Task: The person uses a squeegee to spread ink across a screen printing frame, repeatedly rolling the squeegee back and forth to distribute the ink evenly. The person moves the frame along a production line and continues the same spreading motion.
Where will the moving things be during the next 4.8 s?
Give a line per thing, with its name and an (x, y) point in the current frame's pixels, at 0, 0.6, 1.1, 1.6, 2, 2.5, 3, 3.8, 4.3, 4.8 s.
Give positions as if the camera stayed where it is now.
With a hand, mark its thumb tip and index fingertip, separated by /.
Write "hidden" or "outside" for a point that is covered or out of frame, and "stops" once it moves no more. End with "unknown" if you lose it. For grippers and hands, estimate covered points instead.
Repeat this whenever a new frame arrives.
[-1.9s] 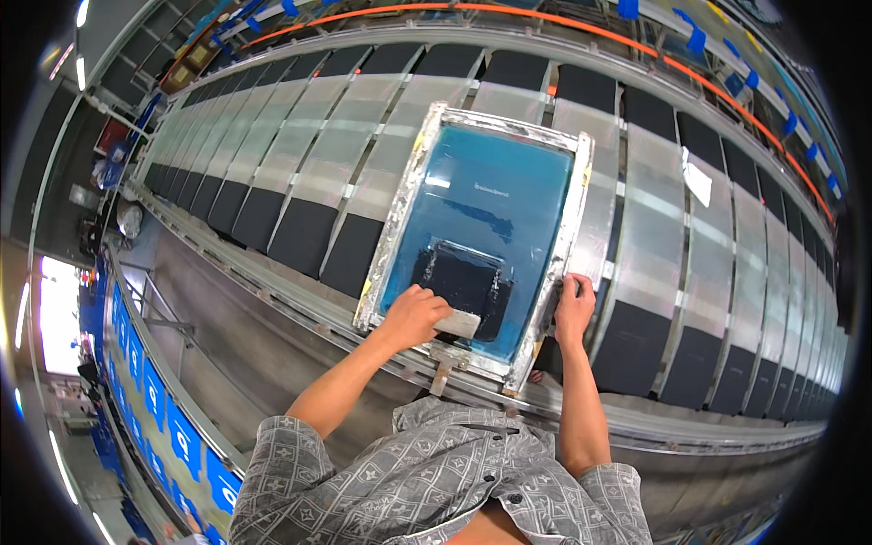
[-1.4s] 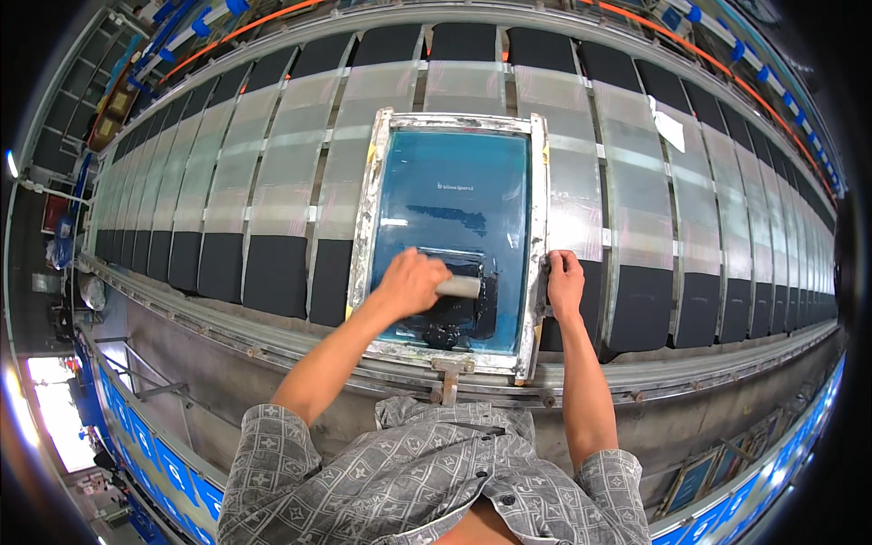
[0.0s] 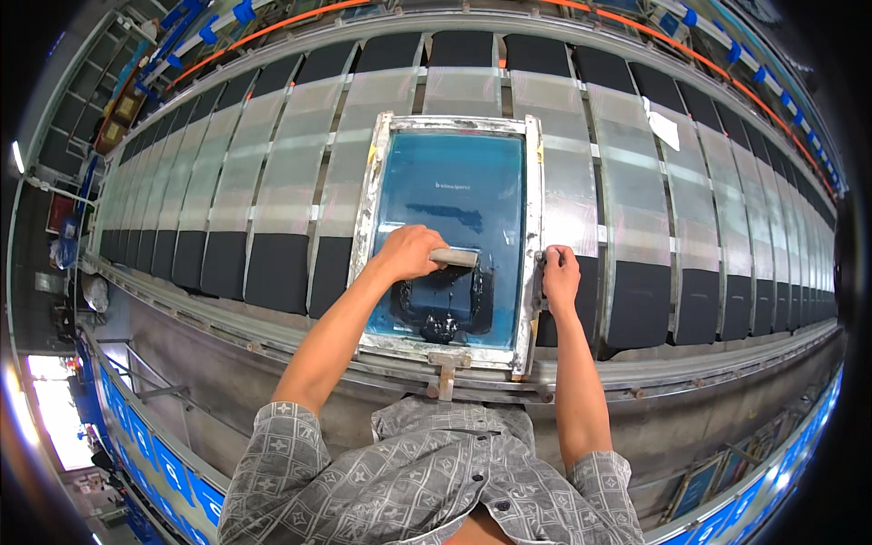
metal screen printing frame with blue mesh: (450, 236) (392, 224) (373, 227) (369, 230) (370, 228) (371, 230) (370, 230) (344, 225) (310, 227) (308, 227)
small ink-stained squeegee: (450, 256) (378, 313) (363, 302) (301, 252) (342, 273) (365, 248) (355, 302) (326, 302) (287, 277) (295, 277)
left hand: (436, 264)/(446, 253) (360, 315)/(371, 305) (356, 315)/(363, 294) (303, 263)/(296, 261) (345, 287)/(333, 285) (351, 251)/(360, 242) (344, 310)/(351, 299) (315, 316)/(323, 292) (278, 283)/(283, 274) (282, 279)/(289, 273)
right hand: (551, 251)/(550, 252) (491, 238)/(492, 236) (465, 243)/(472, 241) (458, 241)/(465, 241) (464, 235)/(468, 237) (466, 241)/(470, 245) (466, 241)/(470, 246) (435, 228)/(439, 233) (382, 235)/(391, 239) (380, 236)/(388, 241)

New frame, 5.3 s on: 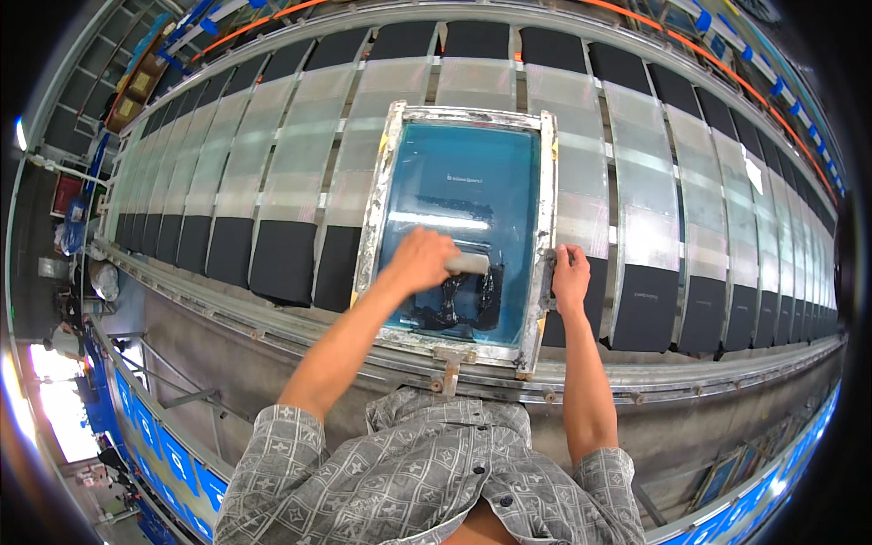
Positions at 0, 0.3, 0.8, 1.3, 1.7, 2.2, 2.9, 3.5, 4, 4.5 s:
metal screen printing frame with blue mesh: (458, 232) (440, 222) (375, 220) (378, 221) (374, 220) (372, 220) (307, 216) (306, 217) (308, 216) (254, 209)
small ink-stained squeegee: (461, 263) (427, 319) (363, 309) (371, 237) (361, 304) (352, 302) (289, 285) (288, 292) (287, 280) (238, 274)
left hand: (441, 272)/(454, 257) (406, 333)/(424, 312) (348, 320)/(356, 307) (358, 241)/(362, 233) (346, 305)/(354, 298) (337, 315)/(350, 294) (280, 289)/(284, 282) (282, 290)/(285, 285) (275, 290)/(283, 271) (231, 282)/(234, 269)
right hand: (561, 248)/(560, 250) (542, 230)/(543, 236) (472, 236)/(477, 239) (472, 237)/(476, 240) (468, 235)/(471, 239) (467, 221)/(470, 226) (379, 225)/(387, 228) (376, 226)/(385, 231) (376, 215)/(385, 220) (304, 218)/(312, 219)

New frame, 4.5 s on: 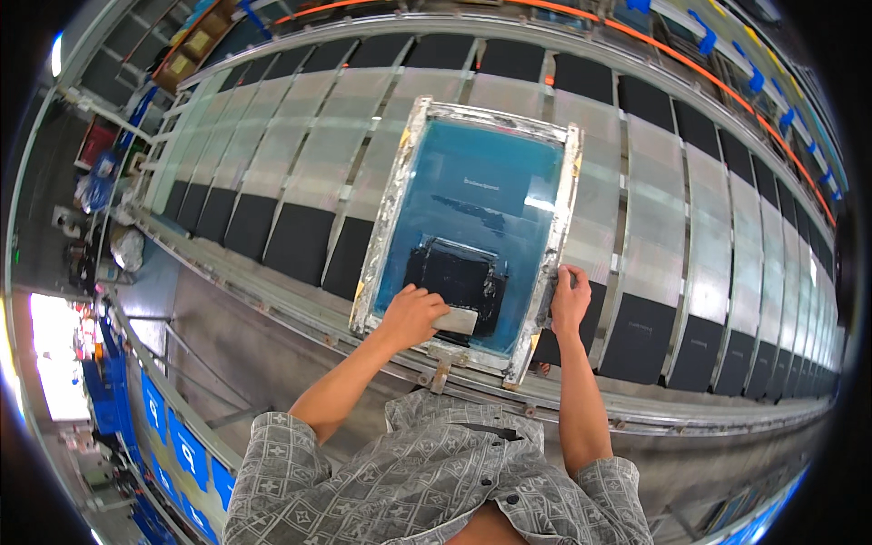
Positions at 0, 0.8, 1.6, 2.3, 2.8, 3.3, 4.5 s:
metal screen printing frame with blue mesh: (473, 234) (469, 241) (431, 217) (391, 220) (392, 219) (381, 213) (332, 206)
small ink-stained squeegee: (450, 319) (451, 321) (407, 301) (386, 235) (371, 278) (352, 290) (305, 275)
left hand: (434, 328)/(446, 313) (435, 319)/(447, 313) (388, 316)/(407, 295) (376, 243)/(381, 234) (359, 279)/(367, 274) (335, 301)/(347, 284) (296, 272)/(303, 266)
right hand: (563, 269)/(564, 269) (559, 275)/(560, 278) (524, 246)/(527, 248) (473, 246)/(479, 248) (473, 246)/(478, 248) (460, 224)/(466, 226) (399, 225)/(405, 227)

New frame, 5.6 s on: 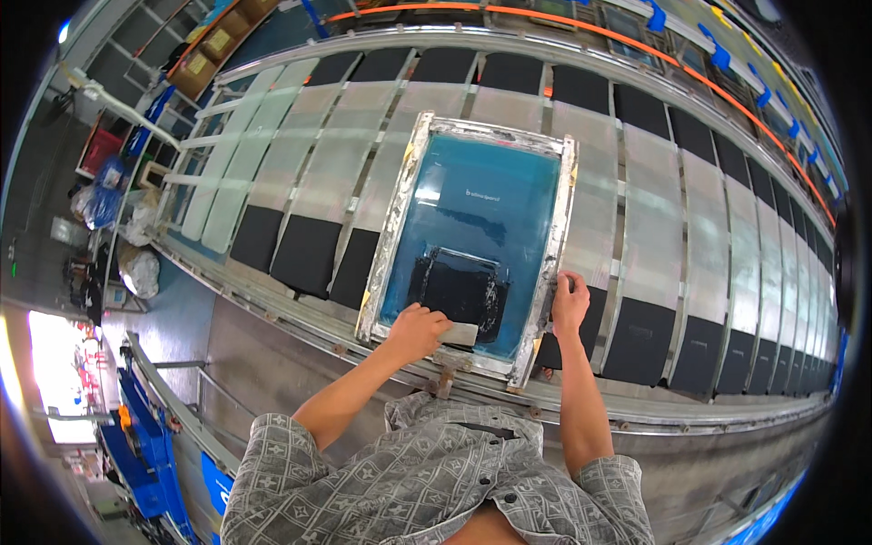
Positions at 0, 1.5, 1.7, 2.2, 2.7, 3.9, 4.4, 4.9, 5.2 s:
metal screen printing frame with blue mesh: (473, 245) (416, 229) (397, 225) (399, 231) (399, 232) (339, 217) (338, 217) (332, 216) (291, 207)
small ink-stained squeegee: (451, 332) (395, 307) (376, 305) (395, 239) (383, 272) (324, 242) (311, 282) (304, 279) (270, 263)
left hand: (437, 342)/(448, 325) (383, 317)/(396, 301) (362, 314)/(371, 299) (382, 245)/(387, 237) (372, 276)/(376, 267) (315, 246)/(317, 238) (301, 283)/(307, 276) (294, 289)/(304, 269) (262, 270)/(270, 258)
right hand: (562, 275)/(562, 274) (508, 255)/(511, 254) (480, 253)/(483, 253) (480, 256)/(485, 260) (481, 255)/(486, 258) (405, 235)/(410, 238) (404, 235)/(411, 240) (397, 222)/(406, 225) (344, 218)/(350, 220)

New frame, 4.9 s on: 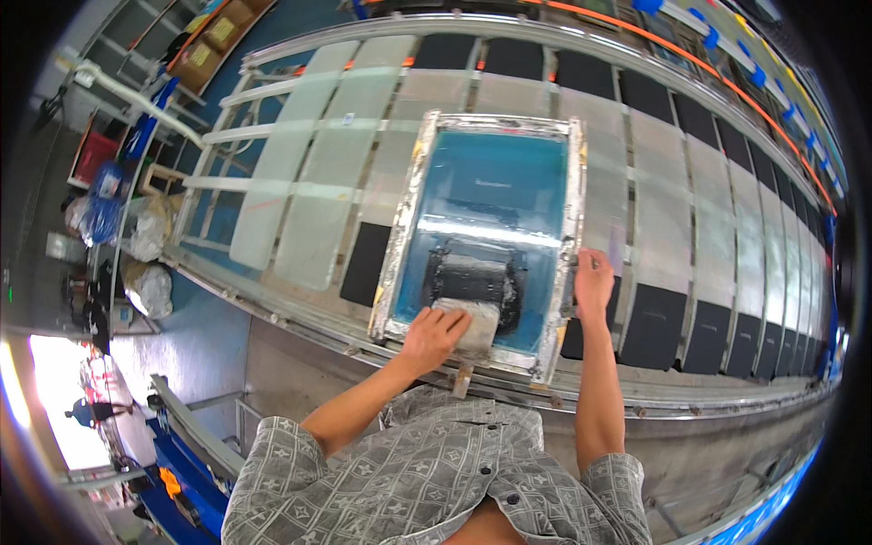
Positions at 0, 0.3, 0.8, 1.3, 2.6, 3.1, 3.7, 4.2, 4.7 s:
metal screen printing frame with blue mesh: (485, 238) (417, 222) (410, 223) (408, 224) (323, 125) (161, 267) (146, 312) (139, 231) (169, 140)
small ink-stained squeegee: (467, 323) (398, 300) (398, 258) (388, 302) (298, 217) (183, 335) (172, 366) (136, 280) (154, 178)
left hand: (449, 335)/(469, 310) (384, 308)/(397, 293) (384, 265)/(391, 255) (373, 297)/(380, 293) (279, 230)/(308, 222) (175, 343)/(185, 334) (165, 371)/(172, 361) (130, 283)/(138, 277) (145, 177)/(154, 180)
right hand: (582, 253)/(582, 254) (509, 244)/(511, 245) (499, 249)/(501, 251) (497, 249)/(499, 252) (506, 130)/(520, 120) (201, 208)/(210, 204) (155, 268)/(156, 267) (162, 207)/(165, 207) (193, 139)/(194, 140)

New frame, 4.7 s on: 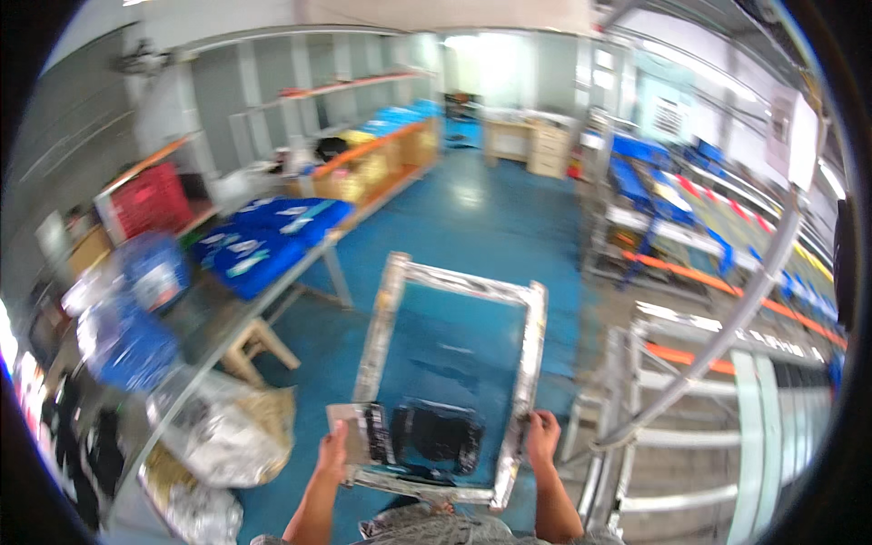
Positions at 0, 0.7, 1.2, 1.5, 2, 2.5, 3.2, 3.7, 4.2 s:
metal screen printing frame with blue mesh: (447, 381) (562, 257) (644, 251) (675, 251) (721, 276) (752, 294) (797, 315) (792, 300) (809, 305)
small ink-stained squeegee: (358, 433) (476, 257) (593, 229) (634, 232) (690, 253) (727, 270) (772, 299) (768, 286) (789, 284)
left hand: (337, 423)/(347, 433) (470, 240)/(480, 251) (591, 214)/(596, 230) (634, 217)/(636, 232) (692, 239)/(691, 257) (730, 256)/(727, 272) (774, 287)/(773, 301) (767, 273)/(767, 284) (791, 275)/(790, 285)
right hand: (529, 413)/(527, 413) (598, 320)/(597, 321) (667, 304)/(666, 307) (697, 297)/(696, 302) (735, 318)/(734, 323) (767, 330)/(767, 336) (803, 344)/(803, 347) (803, 332)/(802, 333) (816, 331)/(815, 335)

